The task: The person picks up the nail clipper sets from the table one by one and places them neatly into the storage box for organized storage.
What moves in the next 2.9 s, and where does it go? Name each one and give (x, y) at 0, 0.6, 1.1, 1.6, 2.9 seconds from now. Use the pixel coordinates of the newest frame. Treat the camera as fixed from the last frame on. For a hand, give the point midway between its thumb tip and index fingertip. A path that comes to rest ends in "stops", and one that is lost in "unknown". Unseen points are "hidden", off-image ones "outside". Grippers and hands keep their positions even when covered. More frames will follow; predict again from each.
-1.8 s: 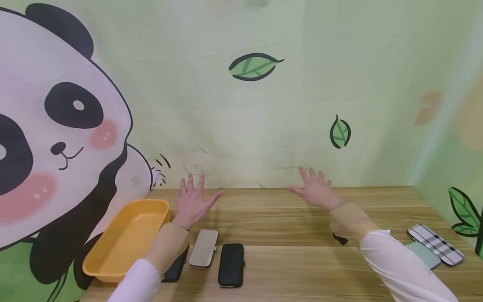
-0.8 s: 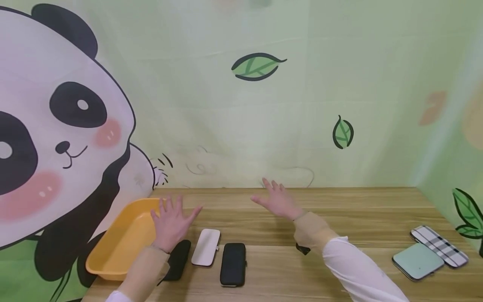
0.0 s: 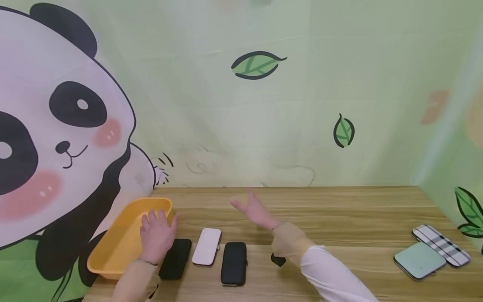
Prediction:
left hand: (173, 210) (142, 223) (122, 237) (112, 244) (106, 258)
right hand: (237, 190) (230, 197) (216, 207) (198, 216) (159, 249)

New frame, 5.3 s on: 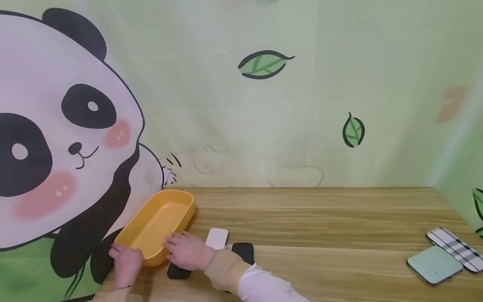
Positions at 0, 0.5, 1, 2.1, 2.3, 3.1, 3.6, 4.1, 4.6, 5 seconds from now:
orange plastic storage box: (155, 226) (159, 225) (163, 223) (172, 219) (173, 218) (181, 215) (184, 214) (188, 212) (193, 210) (199, 208)
left hand: (131, 242) (132, 239) (135, 236) (142, 228) (143, 227) (151, 222) (155, 221) (157, 217) (162, 213) (168, 211)
right hand: (169, 243) (171, 242) (172, 241) (184, 228) (186, 226) (190, 224) (192, 223) (195, 221) (198, 220) (202, 218)

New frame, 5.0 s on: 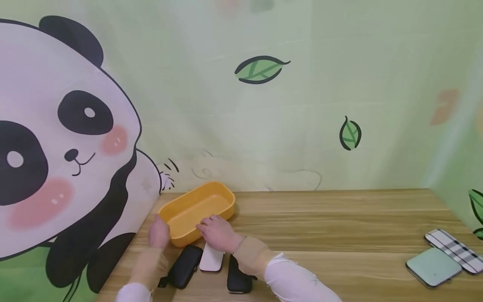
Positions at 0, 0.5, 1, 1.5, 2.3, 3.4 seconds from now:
orange plastic storage box: (197, 213) (203, 212) (209, 212) (212, 212) (218, 212) (228, 211)
left hand: (166, 216) (170, 213) (175, 208) (178, 209) (183, 201) (193, 199)
right hand: (200, 223) (210, 216) (235, 207) (244, 195) (250, 191) (260, 194)

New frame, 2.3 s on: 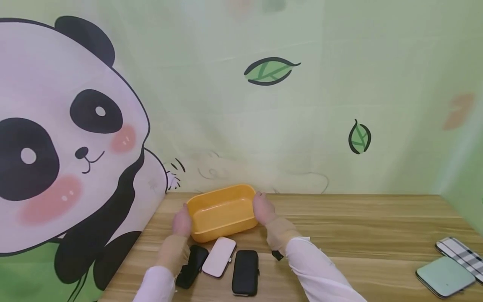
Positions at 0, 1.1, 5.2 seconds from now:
orange plastic storage box: (223, 213) (233, 212) (266, 210)
left hand: (188, 201) (198, 199) (228, 199)

